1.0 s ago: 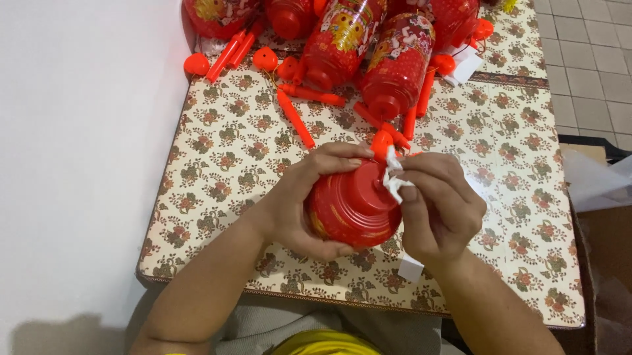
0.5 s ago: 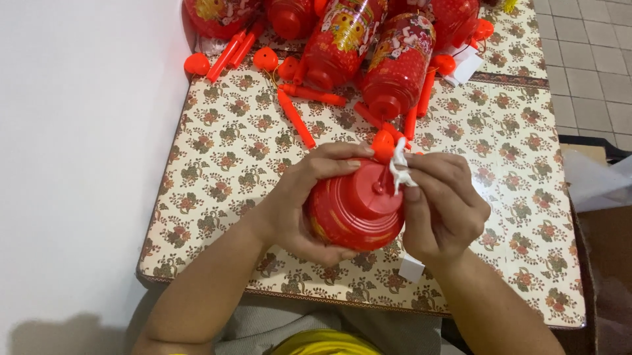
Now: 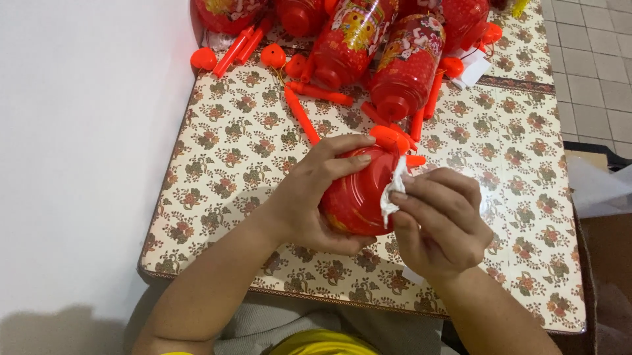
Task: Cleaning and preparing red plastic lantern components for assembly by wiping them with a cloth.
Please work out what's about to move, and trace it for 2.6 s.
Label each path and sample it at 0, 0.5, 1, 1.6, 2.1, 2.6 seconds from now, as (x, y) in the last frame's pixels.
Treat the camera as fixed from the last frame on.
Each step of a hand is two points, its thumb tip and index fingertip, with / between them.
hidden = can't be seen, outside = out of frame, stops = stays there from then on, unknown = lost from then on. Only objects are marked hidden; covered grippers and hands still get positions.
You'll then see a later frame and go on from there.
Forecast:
red plastic lantern: (357, 192) (357, 187) (356, 196) (342, 185) (348, 193) (350, 199)
white wiping cloth: (393, 191) (395, 187) (406, 153) (397, 164) (405, 165) (398, 170)
left hand: (367, 245)/(366, 161) (368, 240)/(363, 155) (353, 234)/(354, 145) (333, 185)/(328, 120) (341, 192)/(341, 126) (350, 203)/(355, 141)
right hand: (398, 211)/(395, 200) (386, 200)/(394, 204) (419, 189)/(406, 165) (395, 174)/(397, 161) (398, 171)/(408, 166) (405, 177)/(406, 173)

